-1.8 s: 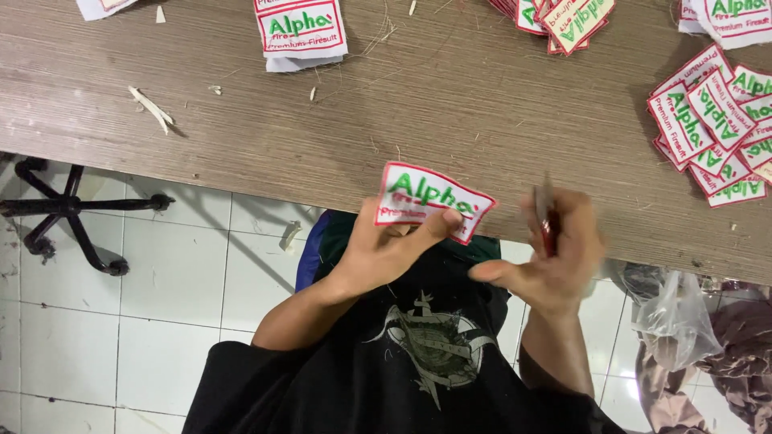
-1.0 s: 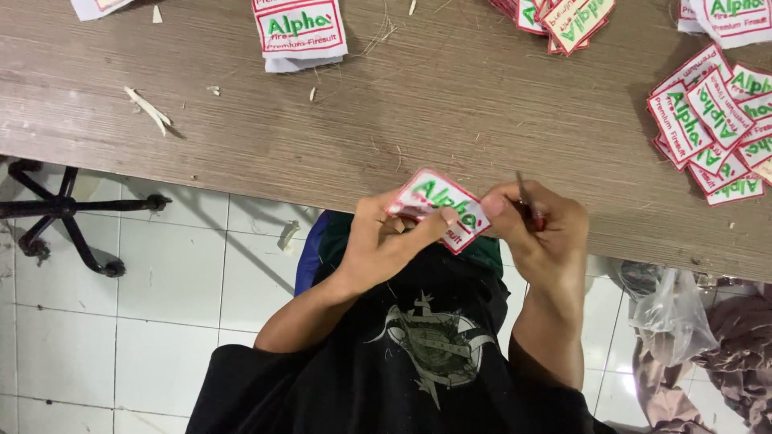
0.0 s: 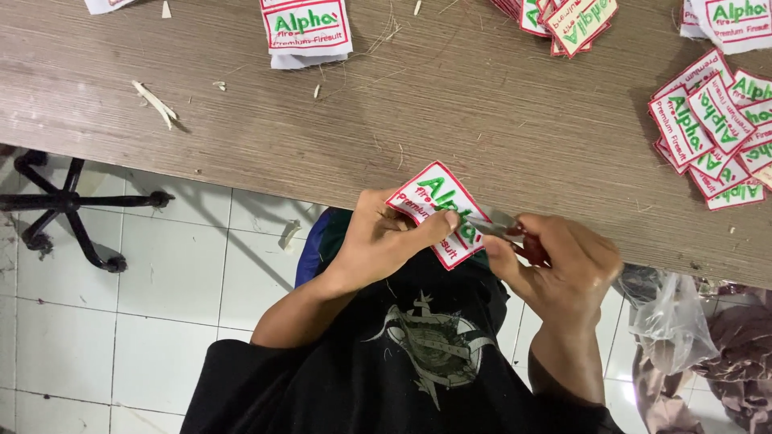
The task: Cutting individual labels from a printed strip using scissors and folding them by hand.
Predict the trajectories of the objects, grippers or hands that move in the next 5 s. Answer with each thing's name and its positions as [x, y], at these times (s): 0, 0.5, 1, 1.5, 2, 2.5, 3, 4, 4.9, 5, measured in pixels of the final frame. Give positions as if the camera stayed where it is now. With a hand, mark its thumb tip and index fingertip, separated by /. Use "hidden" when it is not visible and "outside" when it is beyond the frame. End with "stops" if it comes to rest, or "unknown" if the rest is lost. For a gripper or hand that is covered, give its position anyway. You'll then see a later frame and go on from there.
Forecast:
red-handled thread snips: [507, 235] [520, 225] [517, 231] [572, 193] [581, 212] [550, 199] [504, 223] [503, 219] [553, 205] [550, 205]
red-bordered Alpha label: [442, 213] [449, 216] [451, 213] [464, 203] [460, 194] [436, 203] [435, 203] [442, 217] [472, 210] [469, 208]
left hand: [445, 217]/[435, 231] [452, 220]/[450, 219] [457, 206]/[444, 142] [437, 184]/[436, 178] [431, 182]/[429, 176] [448, 201]/[449, 177] [452, 199]/[450, 150] [456, 210]/[450, 184] [369, 135]/[361, 86] [451, 212]/[450, 169]
right hand: [484, 231]/[518, 233] [493, 242]/[514, 230] [490, 224]/[504, 248] [537, 187]/[522, 208] [511, 203]/[553, 219] [564, 225]/[536, 191] [484, 217]/[510, 216] [495, 224]/[502, 222] [521, 198]/[523, 202] [520, 195]/[521, 203]

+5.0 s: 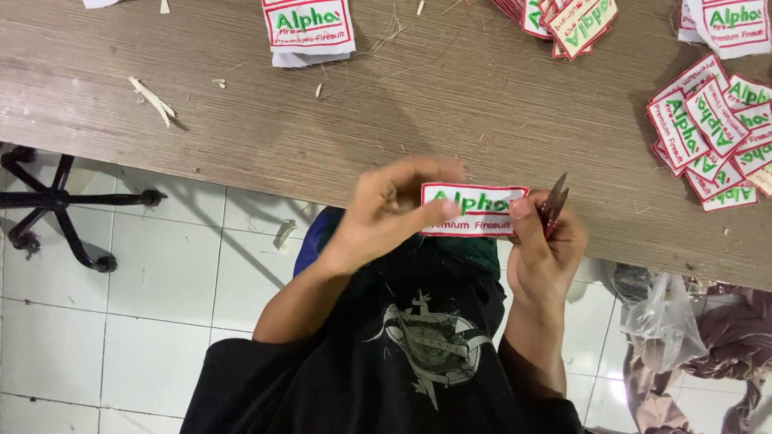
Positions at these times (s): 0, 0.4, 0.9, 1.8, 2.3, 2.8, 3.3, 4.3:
red-handled thread snips: [552, 207] [561, 208] [559, 215] [567, 242] [524, 288] [513, 281] [588, 233] [654, 176]
red-bordered Alpha label: [474, 210] [486, 206] [484, 190] [484, 218] [473, 249] [466, 257] [529, 201] [683, 134]
left hand: [457, 214]/[457, 171] [419, 166]/[421, 152] [363, 145]/[377, 138] [450, 239]/[452, 231] [479, 259]/[477, 250] [478, 275]/[474, 245] [453, 211]/[457, 213] [414, 169]/[401, 176]
right hand: [523, 198]/[524, 206] [531, 200]/[531, 209] [533, 205]/[530, 212] [537, 231]/[523, 237] [512, 283]/[535, 278] [508, 281]/[529, 281] [571, 229]/[558, 248] [630, 165]/[619, 190]

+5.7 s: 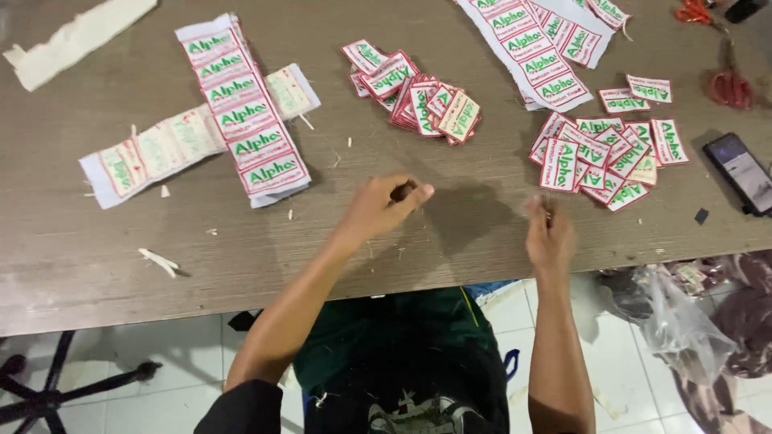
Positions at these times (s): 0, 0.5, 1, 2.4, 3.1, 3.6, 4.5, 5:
red-handled thread snips: [549, 212] [468, 136] [473, 122] [458, 150] [494, 137] [469, 146] [458, 158] [475, 148]
red-bordered Alpha label with cream back: [460, 116] [460, 116] [454, 100] [431, 169] [432, 175] [424, 171] [429, 181] [428, 164]
left hand: [426, 191]/[421, 204] [430, 162]/[431, 160] [430, 140]/[434, 145] [429, 158]/[432, 158] [431, 160]/[433, 151] [428, 155]/[430, 144] [430, 159]/[433, 151] [420, 148]/[414, 139]
right hand: [541, 194]/[534, 213] [460, 137]/[463, 123] [459, 120]/[467, 111] [446, 151]/[463, 142] [478, 129]/[482, 145] [460, 147]/[469, 138] [443, 162]/[450, 157] [464, 150]/[476, 144]

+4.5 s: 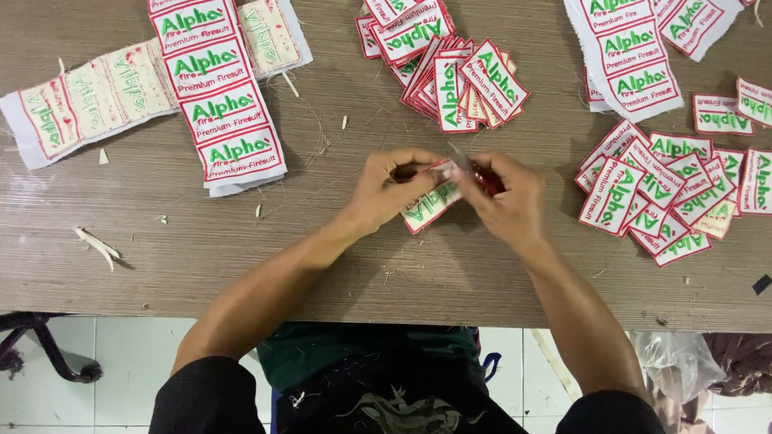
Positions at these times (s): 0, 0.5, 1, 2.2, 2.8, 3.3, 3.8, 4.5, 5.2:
red-handled thread snips: [476, 172] [502, 166] [506, 166] [551, 142] [495, 172] [487, 191] [474, 170] [480, 173] [513, 142]
red-bordered Alpha label with cream back: [432, 199] [435, 177] [440, 183] [464, 186] [447, 179] [430, 177] [426, 176] [423, 182] [432, 180]
left hand: [438, 174]/[445, 162] [427, 158]/[422, 142] [437, 163]/[433, 145] [446, 185]/[442, 199] [424, 191]/[444, 122] [435, 160]/[434, 153] [440, 153]/[436, 144] [437, 156]/[440, 157] [437, 155]/[434, 149]
right hand: [456, 175]/[466, 168] [486, 166]/[503, 160] [489, 162]/[501, 163] [505, 145]/[511, 151] [468, 180]/[491, 205] [456, 186]/[456, 178] [456, 172]/[478, 170] [461, 173]/[481, 173] [515, 142]/[503, 160]

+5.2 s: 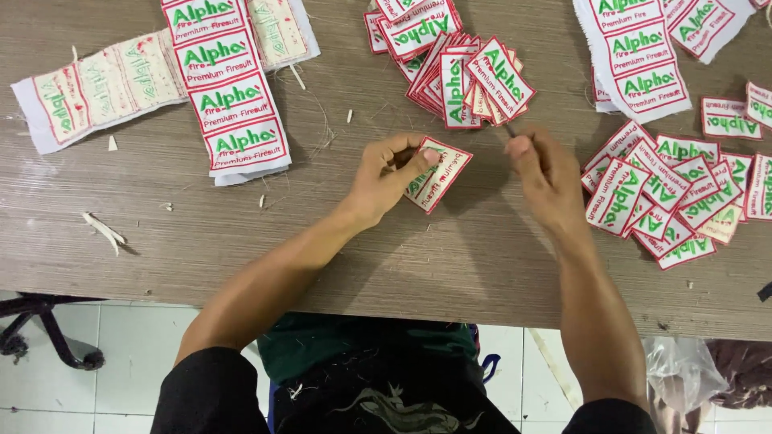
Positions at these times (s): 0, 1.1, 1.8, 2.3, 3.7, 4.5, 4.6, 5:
red-handled thread snips: [516, 139] [527, 152] [541, 147] [488, 160] [493, 173] [514, 150] [503, 147] [516, 148]
red-bordered Alpha label with cream back: [434, 175] [462, 171] [466, 150] [445, 134] [452, 134] [458, 147] [462, 145] [468, 139]
left hand: [439, 150]/[437, 145] [458, 188]/[467, 161] [405, 120]/[423, 121] [433, 147]/[436, 137] [439, 151]/[442, 134] [436, 148]/[446, 147] [437, 153]/[447, 150] [385, 109]/[400, 108]
right hand: [519, 138]/[506, 157] [484, 142]/[483, 155] [508, 135]/[502, 152] [474, 159]/[495, 152] [469, 177]/[490, 161] [492, 152]/[498, 147] [471, 145]/[480, 157] [483, 151]/[497, 177]

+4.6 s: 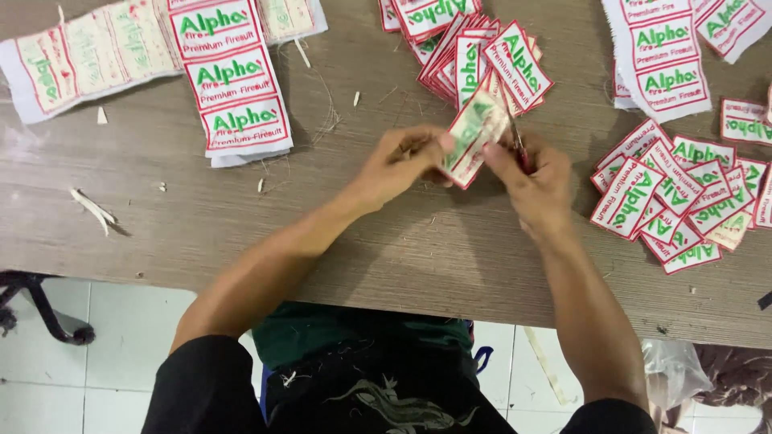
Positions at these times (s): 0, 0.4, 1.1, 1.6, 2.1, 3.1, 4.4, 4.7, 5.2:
red-handled thread snips: [517, 142] [530, 144] [527, 145] [531, 140] [504, 156] [494, 166] [520, 152] [496, 165] [494, 158]
red-bordered Alpha label with cream back: [474, 137] [481, 132] [470, 143] [464, 127] [451, 128] [456, 135] [469, 138] [454, 170] [460, 160]
left hand: [448, 145]/[458, 142] [396, 95]/[412, 95] [454, 151]/[454, 136] [451, 139]/[449, 131] [443, 137]/[441, 123] [458, 151]/[455, 120] [422, 107]/[430, 110] [451, 147]/[449, 133] [445, 137]/[449, 98]
right hand: [484, 138]/[492, 152] [496, 145]/[508, 173] [497, 137]/[507, 179] [535, 142]/[526, 127] [488, 152]/[510, 143] [481, 164]/[499, 163] [488, 143]/[495, 168] [469, 167]/[479, 173] [485, 154]/[503, 159]

